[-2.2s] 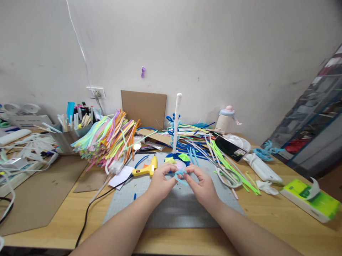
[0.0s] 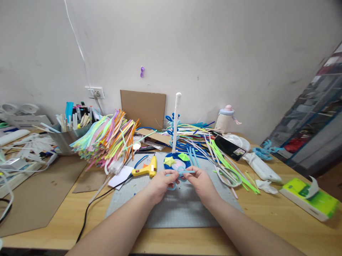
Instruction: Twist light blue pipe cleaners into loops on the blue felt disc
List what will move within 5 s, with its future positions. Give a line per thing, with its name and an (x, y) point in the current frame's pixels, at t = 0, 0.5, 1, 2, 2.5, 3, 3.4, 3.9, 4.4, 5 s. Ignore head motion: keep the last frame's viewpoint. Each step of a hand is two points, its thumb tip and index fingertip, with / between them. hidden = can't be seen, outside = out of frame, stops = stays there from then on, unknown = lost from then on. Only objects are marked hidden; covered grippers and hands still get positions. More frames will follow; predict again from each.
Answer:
looped light blue pipe cleaner: (181, 174) (181, 174) (184, 176) (180, 175) (180, 178) (178, 178) (178, 179) (178, 183) (178, 182) (178, 186)
left hand: (180, 173)/(180, 177) (181, 172)/(180, 174) (182, 177)/(184, 174) (182, 175)/(180, 177) (182, 176)/(180, 178) (181, 173)/(178, 179) (181, 174)/(178, 179) (182, 177)/(182, 181) (183, 176)/(179, 181) (185, 178)/(181, 182)

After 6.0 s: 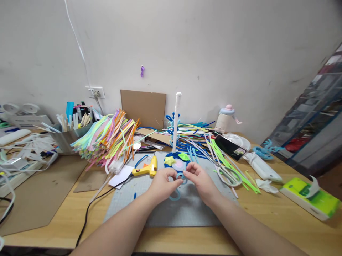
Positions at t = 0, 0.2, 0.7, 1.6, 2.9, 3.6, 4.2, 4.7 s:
looped light blue pipe cleaner: (179, 182) (179, 180) (179, 177) (179, 176) (186, 175) (182, 172) (181, 175) (177, 184)
left hand: (183, 180)/(180, 184) (182, 179)/(179, 183) (182, 177)/(179, 182) (182, 178)/(182, 177) (176, 177)/(181, 175) (181, 174)/(181, 172) (181, 173)/(178, 176) (183, 175)/(180, 175)
right hand: (184, 171)/(186, 171) (185, 173)/(185, 170) (185, 174)/(185, 169) (184, 171)/(182, 171) (196, 180)/(193, 176) (187, 172)/(187, 172) (185, 169)/(183, 173) (183, 172)/(183, 175)

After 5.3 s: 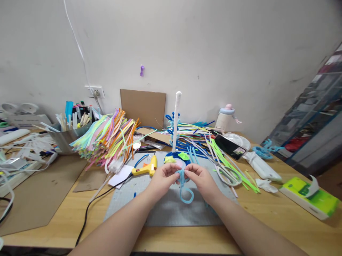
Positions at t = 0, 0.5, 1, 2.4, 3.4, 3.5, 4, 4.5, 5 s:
looped light blue pipe cleaner: (184, 186) (188, 189) (181, 184) (187, 195) (190, 195) (191, 197) (186, 202) (185, 209) (181, 185)
left hand: (183, 175)/(183, 170) (180, 178)/(183, 176) (179, 171)/(175, 170) (181, 178)/(179, 178) (179, 173)/(179, 175) (178, 173)/(178, 174) (177, 190)/(177, 186) (175, 197)/(176, 197) (181, 173)/(179, 175)
right hand: (184, 171)/(185, 174) (183, 172)/(185, 175) (180, 175)/(178, 175) (181, 175)/(182, 177) (185, 168)/(182, 172) (185, 168)/(182, 172) (185, 184)/(184, 185) (187, 196)/(185, 196) (183, 172)/(186, 173)

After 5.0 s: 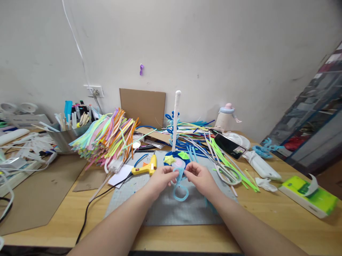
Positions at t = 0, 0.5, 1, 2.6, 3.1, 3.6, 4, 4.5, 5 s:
looped light blue pipe cleaner: (180, 184) (181, 185) (190, 184) (184, 174) (181, 173) (185, 171) (185, 171) (184, 173) (174, 179)
left hand: (181, 172)/(179, 175) (181, 174)/(178, 175) (186, 180)/(184, 177) (181, 174)/(178, 177) (178, 175)/(173, 177) (179, 174)/(177, 175) (179, 174)/(176, 177) (179, 174)/(177, 176) (178, 168)/(176, 171)

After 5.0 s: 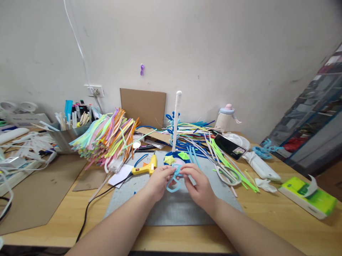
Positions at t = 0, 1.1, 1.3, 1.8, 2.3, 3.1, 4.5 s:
looped light blue pipe cleaner: (175, 179) (179, 177) (179, 173) (181, 171) (180, 173) (180, 174) (177, 170)
left hand: (178, 168)/(177, 171) (183, 175)/(180, 173) (181, 174)/(179, 174) (180, 172)/(180, 172) (181, 174)/(179, 173) (183, 174)/(178, 174) (177, 168)/(176, 175)
right hand: (186, 177)/(180, 174) (185, 167)/(183, 170) (185, 169)/(184, 168) (184, 171)/(181, 172) (183, 171)/(181, 172) (183, 172)/(181, 174) (196, 158)/(191, 162)

